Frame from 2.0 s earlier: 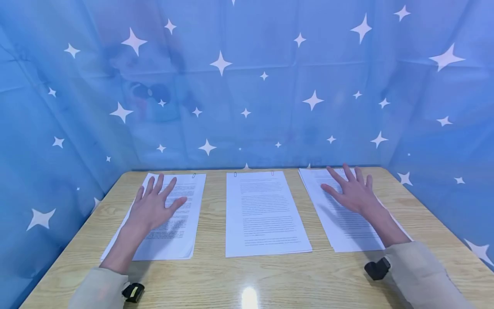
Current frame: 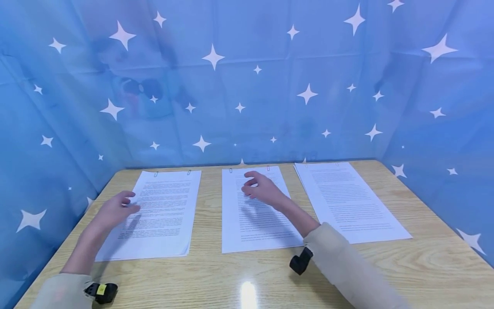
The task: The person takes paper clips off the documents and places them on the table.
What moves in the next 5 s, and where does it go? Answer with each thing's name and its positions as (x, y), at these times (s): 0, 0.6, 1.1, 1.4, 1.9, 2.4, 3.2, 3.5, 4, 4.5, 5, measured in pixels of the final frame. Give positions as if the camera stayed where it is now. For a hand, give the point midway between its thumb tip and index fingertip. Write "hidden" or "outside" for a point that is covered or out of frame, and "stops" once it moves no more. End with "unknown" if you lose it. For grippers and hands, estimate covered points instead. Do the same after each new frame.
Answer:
stack of printed white paper: (158, 212) (158, 212) (160, 215) (162, 217) (160, 220) (162, 215) (178, 205) (183, 202) (203, 199) (223, 197) (246, 196)
green paper clip: (189, 173) (189, 173) (188, 173) (189, 174) (189, 176) (191, 170) (205, 149) (212, 146) (228, 141) (244, 135) (267, 135)
green paper clip: (156, 174) (156, 174) (154, 176) (155, 179) (154, 180) (153, 166) (161, 148) (166, 145) (182, 141) (196, 138) (219, 138)
left hand: (141, 202) (128, 211) unknown
right hand: (248, 182) (215, 199) (205, 205) (205, 203) (204, 203) (205, 200) (221, 186) (230, 183) (247, 187) (267, 183) (290, 184)

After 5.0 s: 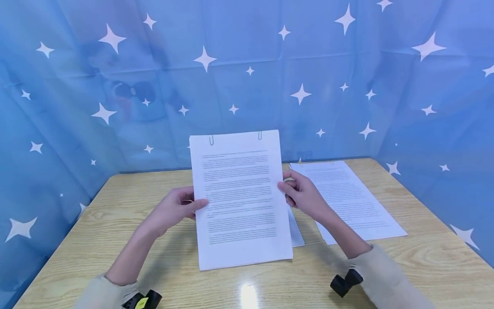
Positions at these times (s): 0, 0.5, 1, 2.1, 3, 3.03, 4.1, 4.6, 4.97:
stack of printed white paper: (240, 197) (244, 200) (241, 201) (245, 217) (245, 223) (245, 223) (240, 216) stops
green paper clip: (260, 136) (265, 138) (268, 140) (290, 167) (295, 169) (297, 168) (310, 161) (305, 181) (303, 195)
green paper clip: (211, 140) (218, 140) (216, 142) (235, 157) (237, 164) (237, 164) (226, 154) (223, 152) (223, 151)
left hand: (214, 200) (217, 201) (215, 202) (219, 208) (219, 209) (219, 209) (214, 205) stops
right hand: (284, 184) (288, 187) (291, 180) (302, 169) (307, 168) (308, 167) (321, 160) (313, 177) (311, 192)

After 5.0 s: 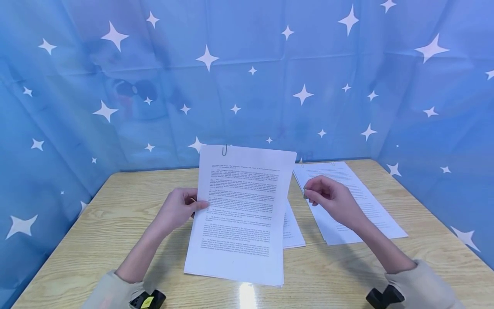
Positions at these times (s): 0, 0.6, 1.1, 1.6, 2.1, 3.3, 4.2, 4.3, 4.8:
green paper clip: (305, 196) (306, 214) (307, 226) (307, 230) stops
green paper clip: (225, 150) (225, 151) (226, 151) (225, 150) (226, 151) (231, 155) (234, 159) (234, 160) (237, 165)
right hand: (312, 193) (311, 213) (313, 224) (312, 229) (312, 224) (291, 175) (258, 162) (254, 162) (246, 163)

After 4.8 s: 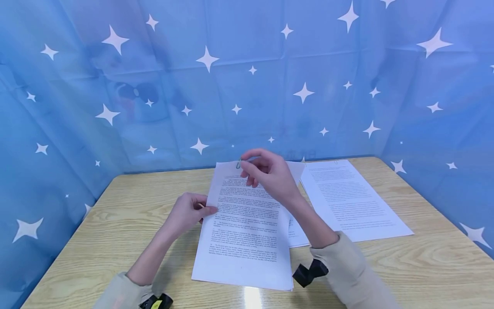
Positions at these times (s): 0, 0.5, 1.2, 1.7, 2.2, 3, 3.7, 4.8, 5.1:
green paper clip: (239, 165) (239, 167) (238, 167) (244, 158) (247, 162) (275, 177) (302, 192) (314, 223) (315, 229)
right hand: (248, 163) (248, 166) (248, 166) (255, 158) (258, 159) (284, 174) (308, 189) (321, 224) (322, 229)

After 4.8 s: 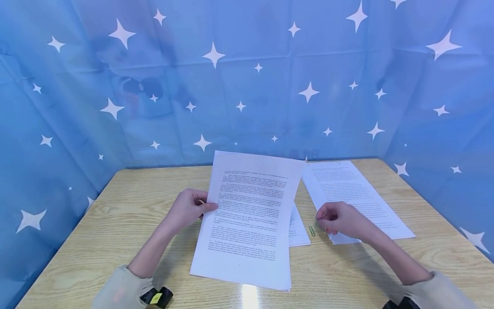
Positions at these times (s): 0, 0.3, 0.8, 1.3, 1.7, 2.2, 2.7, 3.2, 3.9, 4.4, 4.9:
stack of printed white paper: (249, 216) (249, 216) (248, 216) (248, 216) (248, 216) (246, 212) (245, 208) (243, 198) (227, 187) (211, 187) (196, 190)
left hand: (223, 206) (223, 206) (223, 206) (223, 206) (223, 206) (220, 203) (219, 202) (216, 195) (200, 182) (184, 178) (170, 181)
right hand: (324, 224) (324, 229) (325, 224) (318, 208) (309, 195) (294, 193) (291, 208) (289, 198) (273, 184) (255, 181) (238, 183)

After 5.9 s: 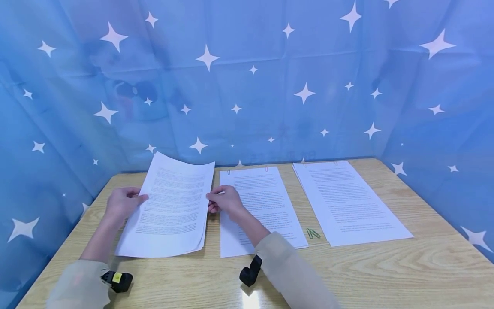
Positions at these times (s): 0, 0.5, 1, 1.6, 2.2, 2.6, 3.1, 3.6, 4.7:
stack of printed white paper: (171, 207) (166, 211) stops
left hand: (149, 195) (144, 200) (140, 203) (137, 205) (136, 202) (150, 197) (178, 194) (204, 197) (227, 210)
right hand: (213, 196) (208, 199) (207, 203) (206, 203) (215, 197) (223, 193) (239, 191) (267, 189) (299, 196)

